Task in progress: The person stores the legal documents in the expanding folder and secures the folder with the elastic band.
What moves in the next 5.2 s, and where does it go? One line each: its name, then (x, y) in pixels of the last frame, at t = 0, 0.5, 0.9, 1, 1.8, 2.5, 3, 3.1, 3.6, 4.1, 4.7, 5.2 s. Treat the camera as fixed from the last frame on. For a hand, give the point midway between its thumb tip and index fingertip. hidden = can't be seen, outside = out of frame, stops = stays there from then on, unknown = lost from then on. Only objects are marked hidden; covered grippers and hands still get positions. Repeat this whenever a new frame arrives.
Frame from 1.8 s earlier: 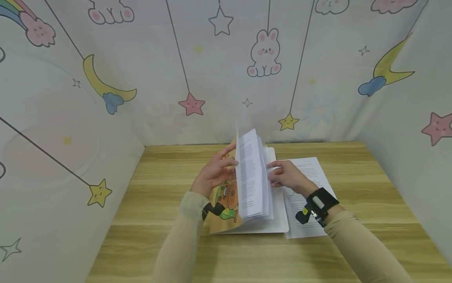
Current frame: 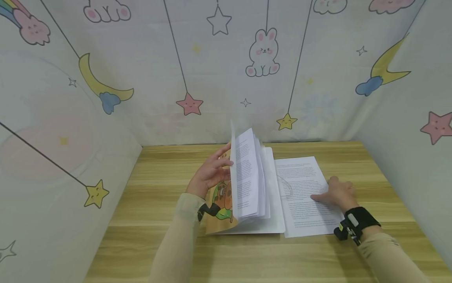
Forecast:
printed white document: (303, 196) (303, 195) (303, 194) (303, 194) (303, 194) (304, 193) (307, 193) (309, 192) (314, 188) (326, 182) (333, 175) (317, 173)
right hand: (317, 190) (317, 188) (316, 191) (315, 191) (313, 190) (318, 187) (327, 186) (328, 187) (335, 185) (347, 184) (353, 177) (335, 174)

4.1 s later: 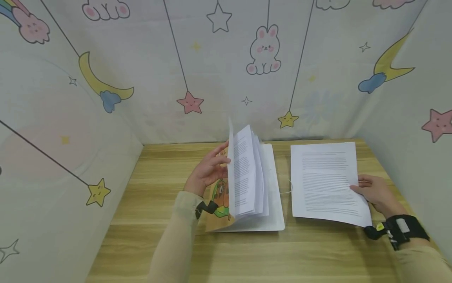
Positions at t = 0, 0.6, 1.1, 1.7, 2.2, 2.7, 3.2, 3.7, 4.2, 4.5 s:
printed white document: (328, 181) (334, 173) (319, 172) (308, 176) (307, 175) (306, 171) (305, 173) (300, 177) (294, 180) (293, 176)
right hand: (349, 183) (355, 175) (336, 173) (327, 174) (325, 173) (325, 172) (323, 172) (319, 174) (311, 172) (311, 170)

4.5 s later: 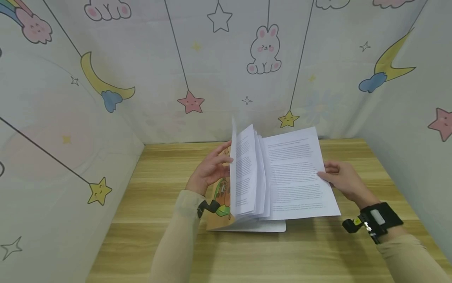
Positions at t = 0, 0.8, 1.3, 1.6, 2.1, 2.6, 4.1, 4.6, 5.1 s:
printed white document: (293, 176) (287, 179) (283, 180) (282, 181) (280, 180) (278, 181) (274, 183) stops
right hand: (311, 170) (304, 173) (302, 172) (302, 174) (298, 172) (291, 173) (274, 176) (271, 177) (269, 177)

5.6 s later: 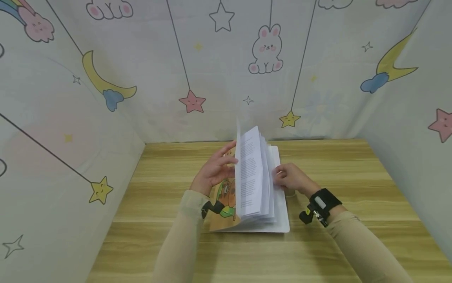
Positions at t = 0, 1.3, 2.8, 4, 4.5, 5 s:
thin white elastic band: hidden (289, 187) (285, 188) (263, 185) (256, 183) hidden
left hand: (235, 150) (255, 162) (249, 178) unknown
right hand: (269, 178) (288, 183) (281, 181) (257, 180) (253, 183) (253, 184)

